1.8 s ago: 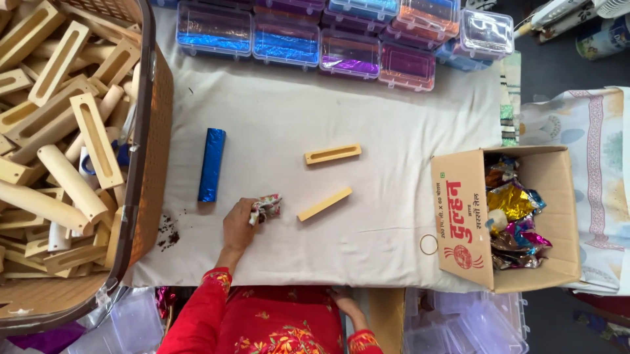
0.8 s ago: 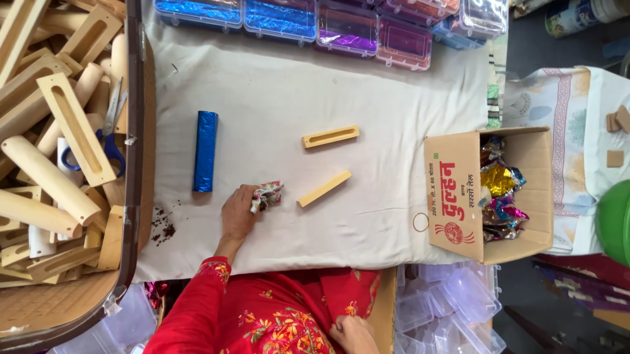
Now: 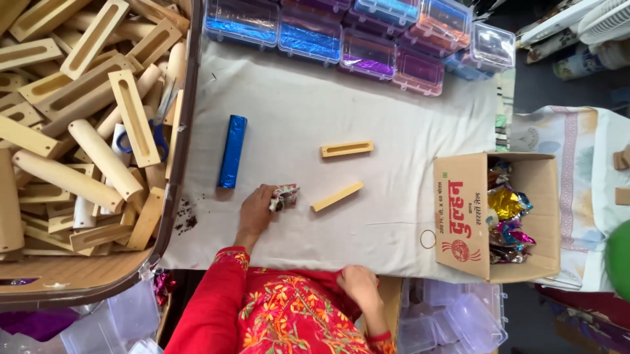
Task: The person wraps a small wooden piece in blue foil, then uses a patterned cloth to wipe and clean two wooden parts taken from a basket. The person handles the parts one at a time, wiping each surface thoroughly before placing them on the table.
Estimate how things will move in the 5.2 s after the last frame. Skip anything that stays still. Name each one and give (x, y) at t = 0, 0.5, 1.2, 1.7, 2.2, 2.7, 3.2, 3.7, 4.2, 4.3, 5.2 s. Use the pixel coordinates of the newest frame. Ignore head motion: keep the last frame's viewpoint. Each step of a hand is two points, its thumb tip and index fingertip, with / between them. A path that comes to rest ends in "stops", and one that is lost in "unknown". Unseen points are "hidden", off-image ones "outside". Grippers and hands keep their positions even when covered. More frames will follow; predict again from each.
patterned cloth: (283, 197) (331, 204) (361, 221) (349, 207) (332, 202) (341, 205) (348, 190) (345, 192) (349, 196) (316, 202) (323, 201)
left hand: (275, 203)/(276, 190) (330, 227)/(332, 203) (311, 199)/(313, 198) stops
right hand: (338, 278)/(346, 281) (333, 208)/(326, 201) (359, 240)/(362, 224) (352, 223)/(364, 208) (339, 210)/(339, 200) (347, 212)/(345, 202) (356, 204)/(357, 186) (351, 212)/(350, 185) (349, 207)/(347, 196) (325, 210)/(324, 201) (334, 210)/(333, 203)

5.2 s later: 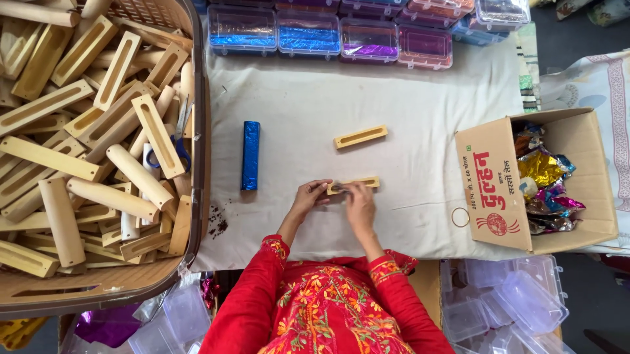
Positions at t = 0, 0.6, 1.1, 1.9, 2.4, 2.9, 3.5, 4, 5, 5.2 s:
patterned cloth: (339, 187) (336, 188) (337, 188) (362, 178) (357, 180) (353, 184) (330, 190) (332, 193) (356, 188) (353, 189)
right hand: (351, 194)/(348, 187) (345, 199)/(342, 187) (344, 198)/(339, 187) (366, 198)/(360, 176) (362, 195)/(356, 177) (362, 192)/(359, 183) (349, 204)/(336, 181) (345, 206)/(334, 183) (350, 196)/(346, 187) (349, 198)/(342, 188)

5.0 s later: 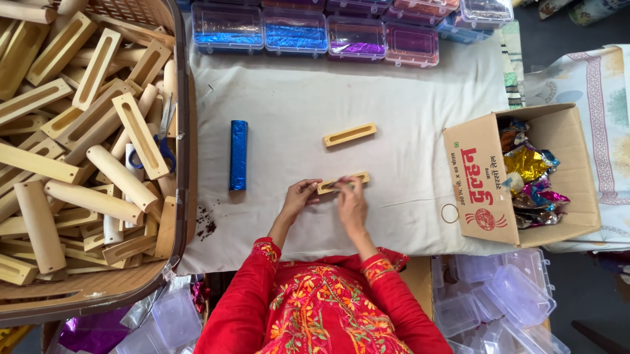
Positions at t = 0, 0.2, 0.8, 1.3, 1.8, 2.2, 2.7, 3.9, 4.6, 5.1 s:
patterned cloth: (346, 186) (344, 186) (353, 179) (354, 181) (359, 181) (325, 186) (324, 187) (348, 188) (364, 185) (360, 178)
right hand: (341, 194)/(337, 184) (340, 195)/(333, 185) (362, 198)/(354, 171) (355, 191)/(348, 181) (360, 190)/(352, 183) (333, 203)/(322, 181) (334, 205)/(322, 182) (347, 199)/(338, 187) (360, 194)/(367, 171) (366, 196)/(359, 171)

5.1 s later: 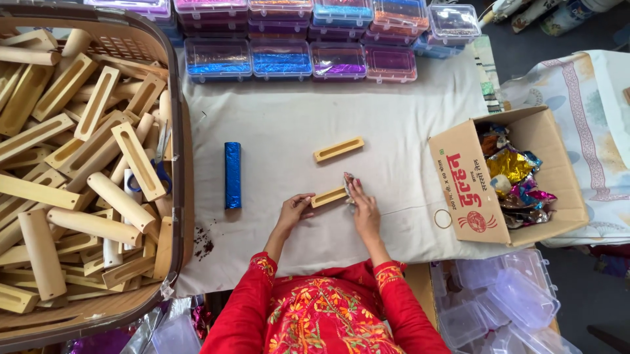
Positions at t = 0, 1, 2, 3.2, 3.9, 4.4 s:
patterned cloth: (350, 190) (335, 195) (324, 197) (316, 199) (329, 195) (319, 197)
right hand: (358, 207)/(348, 183) (342, 204)/(338, 195) (336, 214)/(324, 192) (332, 209)/(323, 188) (340, 219)/(331, 193) (334, 213)/(321, 191)

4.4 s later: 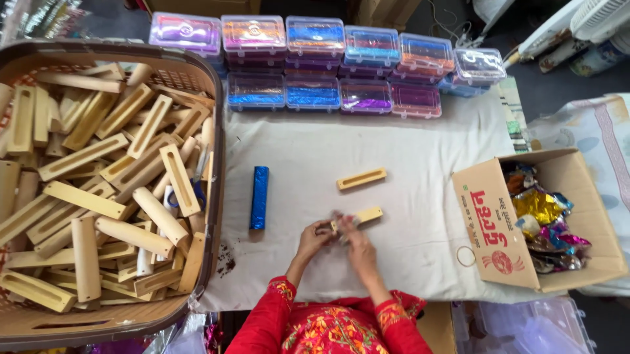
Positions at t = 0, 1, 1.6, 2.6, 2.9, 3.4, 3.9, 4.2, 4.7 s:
patterned cloth: (342, 225) (341, 226) (343, 227) (346, 225) (370, 216) (363, 217) (342, 229) (373, 215) (373, 216)
right hand: (355, 242)/(344, 219) (349, 247)/(337, 222) (355, 250)/(341, 226) (355, 241)/(345, 216) (378, 229)/(368, 207) (373, 234)/(362, 210) (351, 249)/(340, 225) (376, 230)/(370, 207) (376, 231)/(369, 208)

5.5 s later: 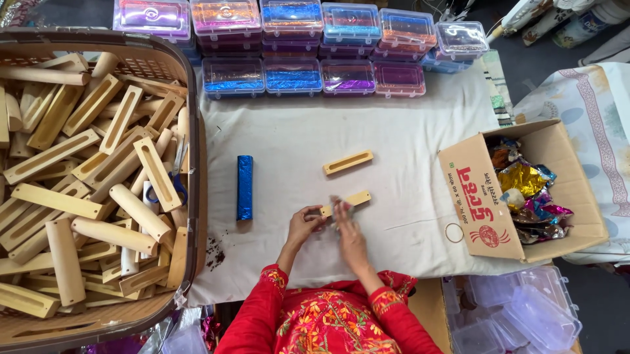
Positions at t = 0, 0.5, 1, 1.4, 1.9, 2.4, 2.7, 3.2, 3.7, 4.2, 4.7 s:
patterned cloth: (339, 209) (334, 213) (345, 203) (360, 197) (351, 199) (331, 206) (356, 201) (358, 203) (364, 201) (328, 214) (331, 212)
right hand: (348, 233)/(339, 207) (344, 233)/(336, 208) (353, 220)/(341, 197) (365, 212)/(362, 187) (359, 211)/(347, 189) (348, 223)/(331, 201) (363, 214)/(353, 192) (362, 218)/(354, 194) (369, 214)/(360, 192) (340, 233)/(326, 209) (336, 228)/(330, 215)

